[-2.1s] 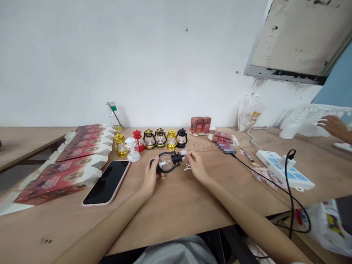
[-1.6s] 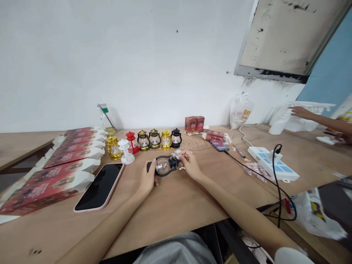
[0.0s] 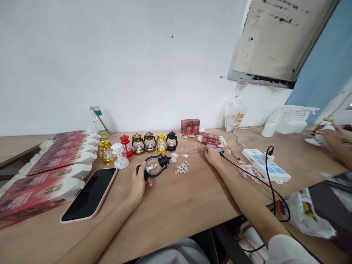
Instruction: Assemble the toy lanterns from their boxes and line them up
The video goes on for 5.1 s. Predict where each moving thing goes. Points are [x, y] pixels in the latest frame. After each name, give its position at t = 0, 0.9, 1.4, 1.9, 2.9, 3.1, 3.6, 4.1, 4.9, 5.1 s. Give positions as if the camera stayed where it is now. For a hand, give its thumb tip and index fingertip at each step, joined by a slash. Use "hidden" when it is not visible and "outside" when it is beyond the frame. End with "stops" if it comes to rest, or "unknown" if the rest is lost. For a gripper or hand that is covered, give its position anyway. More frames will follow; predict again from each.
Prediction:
black toy lantern: [153, 166] [153, 169] [156, 170] [167, 155] [162, 163] [163, 164] [163, 166] [155, 161] stops
white battery cover: hidden [154, 169] [156, 170] [159, 168] [165, 163] [165, 164] [167, 166] [165, 230] hidden hidden
left hand: [147, 161]/[147, 167] [158, 169]/[155, 161] [157, 170]/[159, 161] [166, 157]/[168, 148] [164, 168]/[164, 157] [164, 168]/[163, 157] [166, 169]/[164, 160] [155, 165]/[155, 155] stops
right hand: [207, 151]/[205, 149] [167, 172]/[168, 165] [157, 170]/[159, 172] [186, 145]/[185, 148] [166, 162]/[166, 162] [168, 162]/[166, 163] [169, 162]/[168, 167] [159, 188]/[159, 185] [177, 211]/[158, 211] [179, 163]/[166, 160]

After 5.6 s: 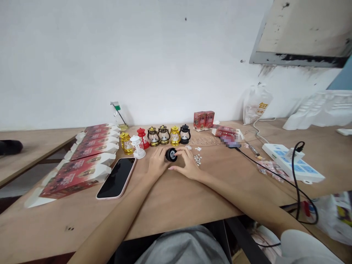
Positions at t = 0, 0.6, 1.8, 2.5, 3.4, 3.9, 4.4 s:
black toy lantern: [171, 155] [173, 158] [173, 157] [173, 156] [172, 157] [173, 157] [157, 145]

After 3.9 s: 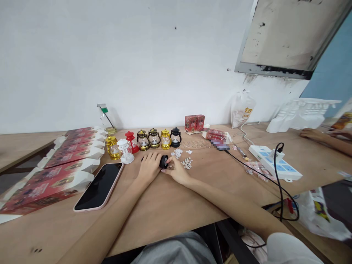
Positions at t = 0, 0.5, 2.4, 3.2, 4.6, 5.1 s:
black toy lantern: [163, 161] [146, 150] [143, 150] stops
left hand: [159, 163]/[162, 159] [157, 158]/[166, 156] [165, 168]/[175, 161] [186, 168]/[189, 161] unknown
right hand: [161, 172]/[167, 163] [163, 174]/[165, 166] [190, 150]/[188, 153] [191, 151]/[190, 153] [192, 148]/[188, 151] [180, 159]/[178, 157]

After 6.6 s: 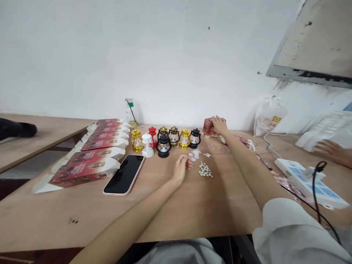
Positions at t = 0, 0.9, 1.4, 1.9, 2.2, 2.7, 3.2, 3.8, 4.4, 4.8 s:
red lantern box: [208, 128] [205, 134] [198, 140] [183, 151] [178, 148] [175, 149] [177, 150] [179, 153] [182, 153] [184, 157]
left hand: [188, 157]/[190, 160] [190, 156]/[190, 160] [191, 157]/[189, 155] [190, 153]/[186, 148] [182, 147]/[179, 145] [182, 147]/[177, 144] [183, 149]/[178, 145] [185, 152]/[181, 148] [192, 159]/[186, 153] [201, 169]/[192, 155]
right hand: [215, 127]/[210, 121] [205, 134]/[201, 134] unknown

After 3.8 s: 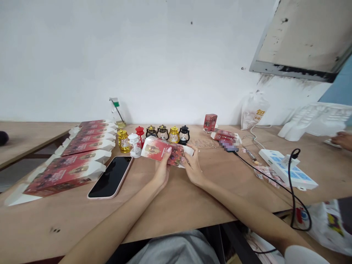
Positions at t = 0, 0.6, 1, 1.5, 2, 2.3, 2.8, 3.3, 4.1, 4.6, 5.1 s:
red lantern box: [165, 152] [168, 152] [170, 155] [155, 144] [157, 142] [177, 149] [176, 151] [169, 149] [169, 149] [174, 154] [168, 171]
white toy lantern: hidden hidden hidden [185, 149] [210, 143] [214, 153] stops
left hand: [171, 150]/[168, 146] [178, 156]/[173, 150] [186, 165]/[178, 152] [167, 146]/[159, 140] [171, 144]/[161, 138] [174, 157]/[170, 143] [165, 156]/[169, 143] [162, 152]/[167, 140] [164, 153]/[175, 141] [166, 153]/[176, 145] [166, 184]/[169, 152]
right hand: [182, 158]/[178, 159] [182, 155]/[177, 152] [179, 158]/[173, 155] [193, 145]/[189, 150] [221, 134]/[219, 136] [220, 137]/[221, 137] [189, 150]/[192, 150] [184, 158]/[190, 150] [187, 158]/[189, 146] [194, 156]/[188, 143] [189, 172]/[181, 164]

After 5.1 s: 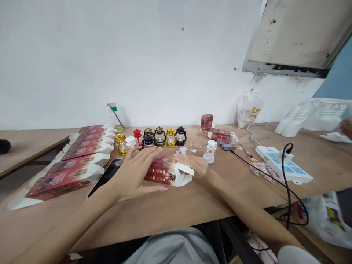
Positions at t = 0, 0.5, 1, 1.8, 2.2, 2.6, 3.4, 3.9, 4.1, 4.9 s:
red lantern box: [162, 170] [156, 186] [122, 165] [80, 139] [83, 137] [88, 139] stops
white toy lantern: [210, 152] [210, 152] [205, 156] [205, 156] [204, 155] [201, 143] [175, 155] [163, 157] [164, 159] [156, 152]
left hand: [162, 183]/[164, 152] [138, 203]/[143, 171] unknown
right hand: [184, 170]/[175, 163] [185, 179]/[180, 183] [201, 140]/[203, 131] [202, 152]/[204, 144] [203, 150]/[204, 143] [198, 142]/[202, 134] [180, 156]/[177, 160] [179, 151]/[180, 159] [178, 154]/[179, 162] [191, 144]/[188, 147]

